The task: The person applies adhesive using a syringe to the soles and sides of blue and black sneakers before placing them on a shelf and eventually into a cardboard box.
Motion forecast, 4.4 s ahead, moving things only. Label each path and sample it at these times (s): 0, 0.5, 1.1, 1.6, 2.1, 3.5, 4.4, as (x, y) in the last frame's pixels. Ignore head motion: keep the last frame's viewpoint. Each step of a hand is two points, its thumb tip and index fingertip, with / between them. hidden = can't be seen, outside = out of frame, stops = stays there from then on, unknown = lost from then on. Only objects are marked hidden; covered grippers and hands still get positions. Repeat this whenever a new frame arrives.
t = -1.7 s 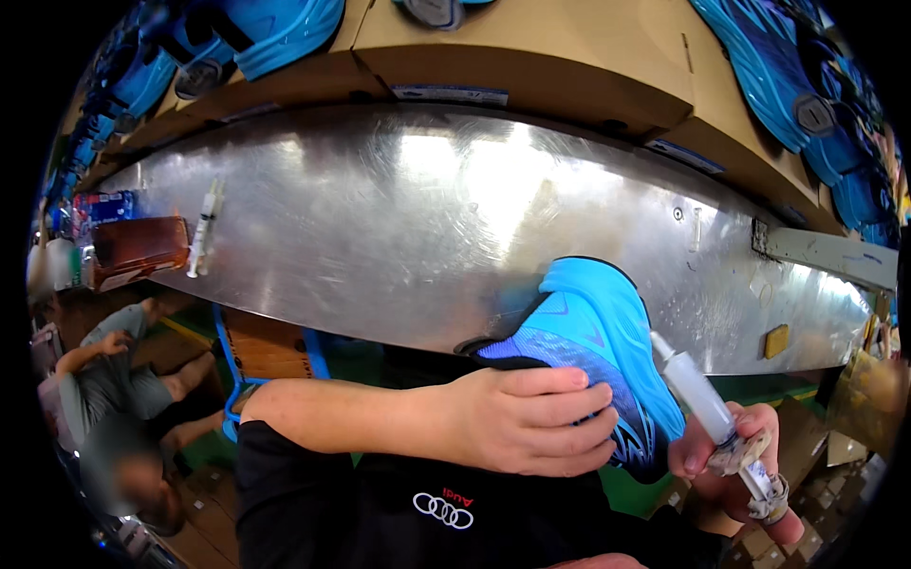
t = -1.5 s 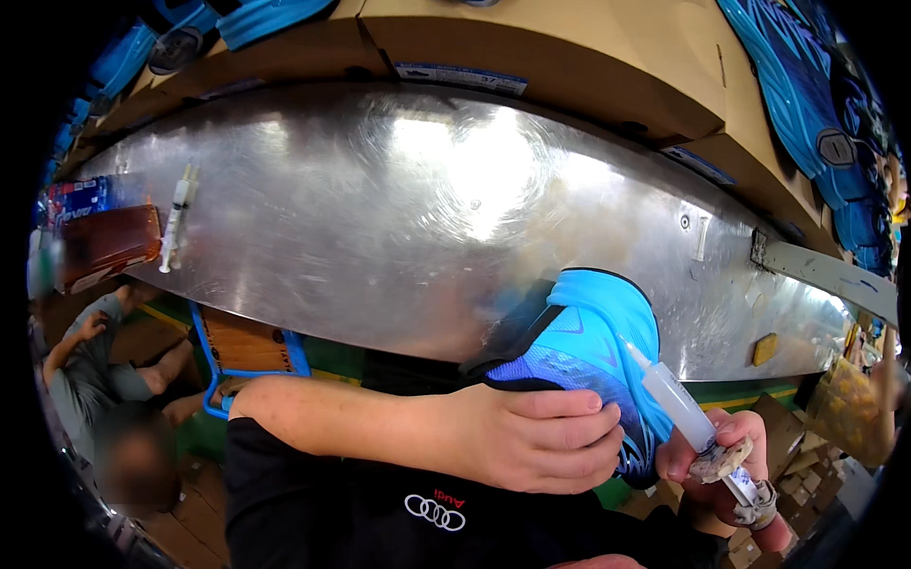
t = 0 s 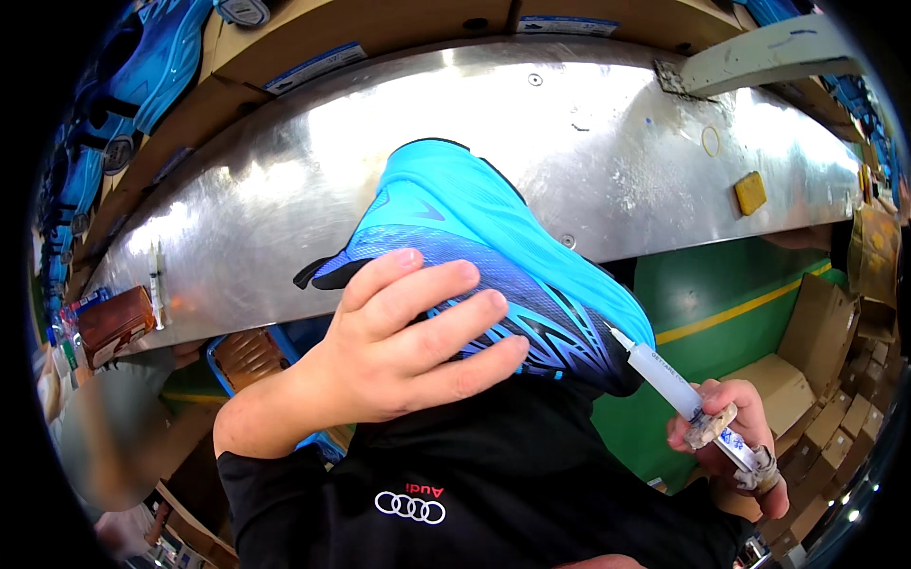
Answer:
adhesive syringe with wrapped grip: (693, 408) (702, 406) (646, 341) (703, 261) (489, 185) (660, 284) (664, 285)
blue and black sneaker: (484, 270) (492, 262) (475, 259) (513, 265) (530, 271) outside outside
blue and black sneaker: outside outside outside outside hidden outside (410, 256)
left hand: (477, 337)/(509, 342) (480, 322)/(517, 324) (487, 342)/(516, 345) (482, 380)/(511, 368) (481, 395)/(501, 374) unknown
right hand: (781, 519)/(707, 397) (756, 518)/(717, 401) (609, 492)/(645, 364) (709, 482)/(708, 236) (513, 433)/(434, 217) (628, 375)/(659, 273) (621, 373)/(658, 267)

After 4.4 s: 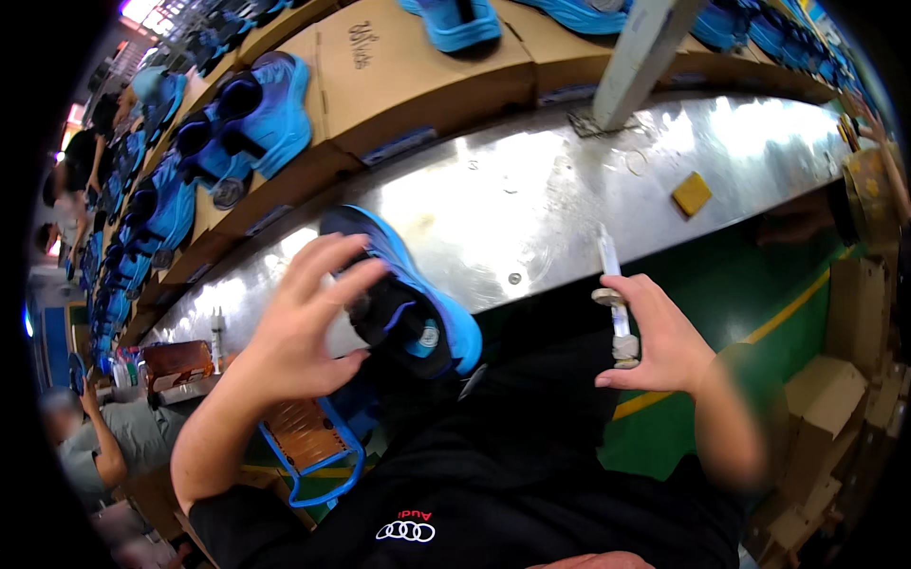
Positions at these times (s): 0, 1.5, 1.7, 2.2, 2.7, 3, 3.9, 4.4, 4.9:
adhesive syringe with wrapped grip: (615, 294) (472, 264) (492, 262) (556, 322) (590, 366) (578, 336) (554, 289) (619, 271) (581, 290)
blue and black sneaker: (406, 296) (478, 299) (471, 300) (453, 305) (442, 318) (439, 318) (441, 319) outside (513, 10)
blue and black sneaker: (273, 111) (273, 111) (273, 111) (273, 111) (273, 111) (273, 111) (273, 111) (273, 111) (312, 79)
left hand: (354, 345)/(377, 274) (450, 384)/(447, 383) (451, 389)/(445, 381) (456, 375)/(461, 375) (448, 382)/(456, 383) (444, 383)/(452, 384) (445, 384)/(452, 388) (389, 3)/outside (321, 24)/(308, 10)
right hand: (597, 381)/(603, 281) (619, 247)/(481, 248) (608, 257)/(498, 239) (701, 352)/(566, 305) (738, 415)/(597, 353) (633, 490)/(575, 332) (625, 445)/(570, 251) (596, 373)/(616, 253) (543, 359)/(582, 262)

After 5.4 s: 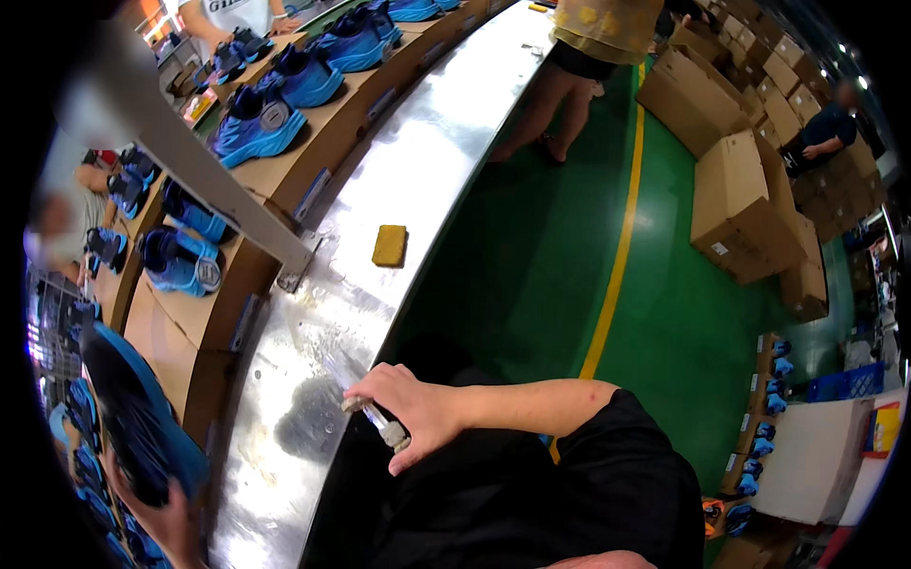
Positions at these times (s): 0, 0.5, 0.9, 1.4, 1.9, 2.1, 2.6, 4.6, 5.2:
adhesive syringe with wrapped grip: (370, 410) (413, 384) (339, 439) (317, 462) (335, 466) (363, 466) (423, 459) (421, 390) (417, 386)
blue and black sneaker: (139, 413) (313, 472) (335, 469) (342, 472) (344, 474) (340, 474) (338, 488) (297, 470) (209, 222)
left hand: (156, 471)/(118, 442) (307, 520)/(300, 501) (348, 524)/(342, 515) (349, 532)/(343, 522) (351, 532)/(344, 521) (348, 528)/(345, 521) (344, 528)/(345, 523) (277, 527)/(236, 519) (134, 307)/(138, 306)
right hand: (396, 468)/(349, 390) (439, 452)/(409, 349) (330, 499)/(307, 439) (264, 494)/(282, 466) (277, 504)/(300, 466) (321, 505)/(331, 467) (454, 493)/(399, 452) (471, 469)/(416, 376) (469, 461)/(412, 389)

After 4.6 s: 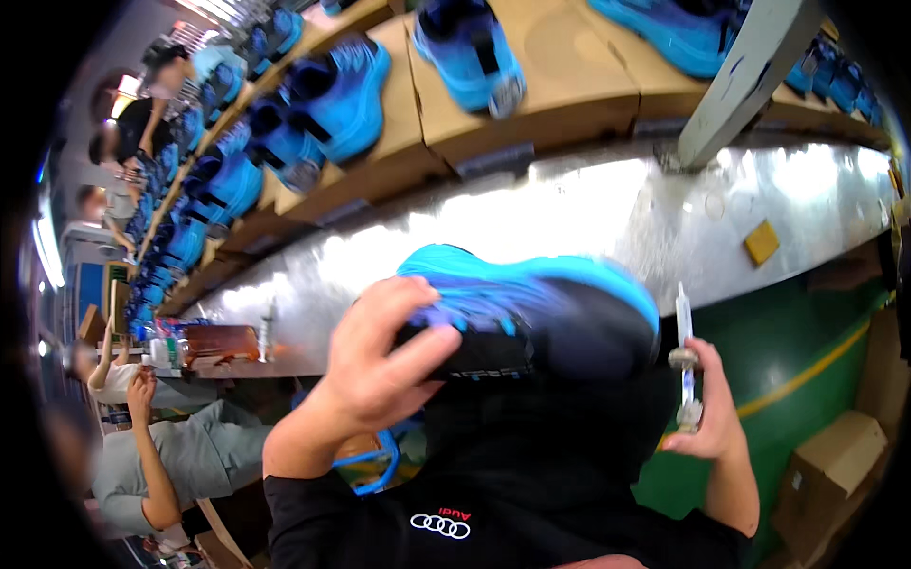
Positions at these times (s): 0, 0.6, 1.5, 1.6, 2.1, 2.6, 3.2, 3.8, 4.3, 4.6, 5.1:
adhesive syringe with wrapped grip: (686, 358) (688, 353) (616, 300) (614, 283) (591, 259) hidden hidden hidden (626, 266) stops
blue and black sneaker: (527, 313) (611, 34) (611, 34) (611, 34) (611, 34) (611, 34) (611, 34) (611, 34) (611, 34) (611, 34) hidden
cardboard shoebox: hidden outside outside outside outside outside (285, 75) (564, 301) (796, 432) (817, 418) (810, 375)
blue and black sneaker with dial: hidden outside outside outside outside outside (206, 55) (357, 332) (767, 491) (809, 460) (807, 391)
blue and black sneaker: hidden outside outside outside hidden hidden hidden (447, 95) (800, 381) (794, 414) (768, 400)
left hand: (442, 349)/(434, 313) (510, 4)/(502, 10) outside/(333, 23) outside/(350, 30) outside (266, 2)/(291, 2) (130, 192)/(168, 133) (323, 315)/(328, 285) (654, 336)/(676, 298) (763, 354)/(784, 310) (797, 263)/(807, 214)
right hand: (652, 454)/(686, 343) (644, 443)/(683, 351) (587, 345)/(612, 271) (584, 331)/(607, 264) (550, 323)/(569, 253) (563, 314)/(577, 244) (561, 309)/(612, 190) (774, 413)/(694, 318) (762, 491)/(755, 461) (744, 480)/(741, 456) (720, 455)/(725, 443)

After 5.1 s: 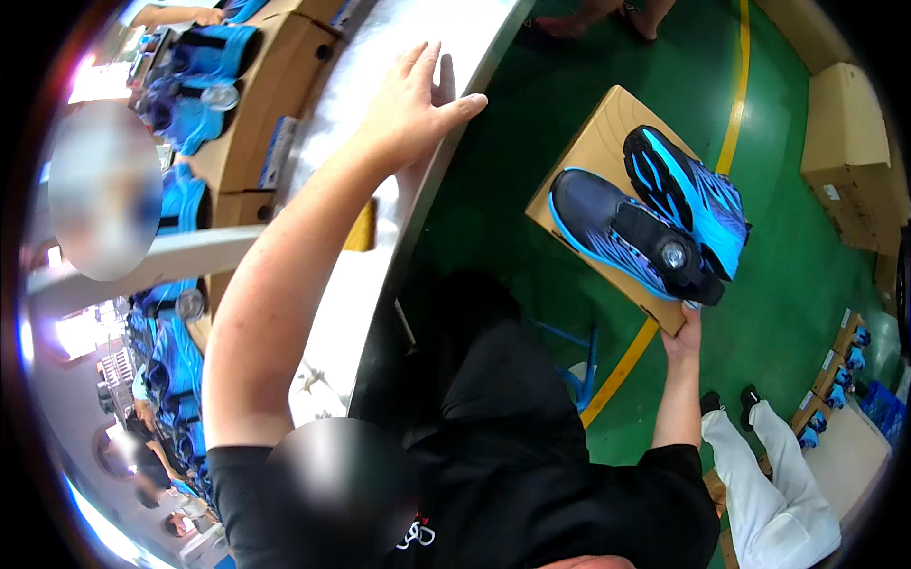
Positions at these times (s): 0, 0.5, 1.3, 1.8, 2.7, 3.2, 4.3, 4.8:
adhesive syringe with wrapped grip: (310, 378) (310, 378) (310, 378) (310, 378) (295, 361) (332, 378) (276, 462) (276, 461)
blue and black sneaker: (173, 373) (173, 373) (173, 373) (173, 373) (178, 322) (302, 432) (322, 441) (317, 440)
cardboard shoebox: (626, 206) (637, 222) (598, 202) stops
blue and black sneaker with dial: (633, 239) (628, 220) (588, 219) stops
blue and black sneaker: (688, 199) (670, 199) (613, 194) stops
left hand: (472, 104)/(428, 43) (453, 135)/(449, 38) (470, 120)/(457, 49) (305, 476)/(282, 467) (170, 325)/(163, 319) (302, 499)/(288, 499) (323, 488)/(312, 485) (318, 498)/(305, 490)
right hand: (681, 303)/(684, 279) (663, 274)/(672, 270) (655, 255)/(671, 243) (445, 407)/(430, 395) (334, 402)/(295, 346) (382, 440)/(329, 358) (228, 540)/(247, 458) (224, 520)/(257, 463)

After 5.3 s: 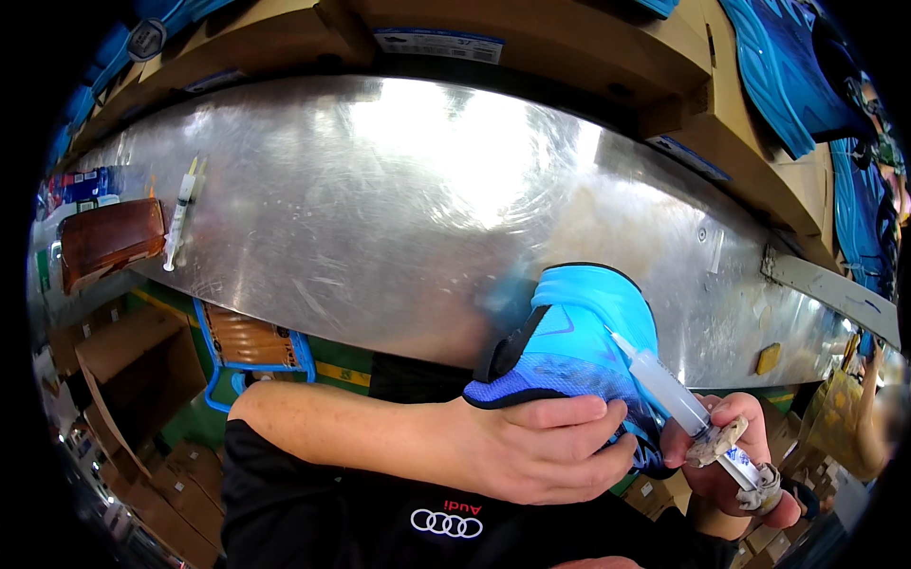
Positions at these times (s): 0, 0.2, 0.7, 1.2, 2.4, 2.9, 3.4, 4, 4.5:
adhesive syringe with wrapped grip: (696, 421) (701, 438) (708, 459) (701, 458) (720, 430) (698, 437) (704, 429) (713, 437) (676, 452)
blue and black sneaker: (576, 349) (580, 347) (572, 340) (576, 333) hidden (804, 121) stops
blue and black sneaker: hidden hidden hidden hidden hidden hidden (787, 35) (560, 363) (551, 361)
left hand: (581, 465)/(610, 458) (581, 456)/(610, 454) (564, 423)/(606, 436) (557, 393)/(605, 399) unknown
right hand: (791, 523)/(711, 410) (789, 533)/(714, 428) (774, 528)/(717, 449) (741, 520)/(706, 448) (642, 485)/(695, 393) (623, 486)/(671, 408) (609, 484)/(680, 399) (690, 512)/(714, 404) (737, 548)/(701, 445)

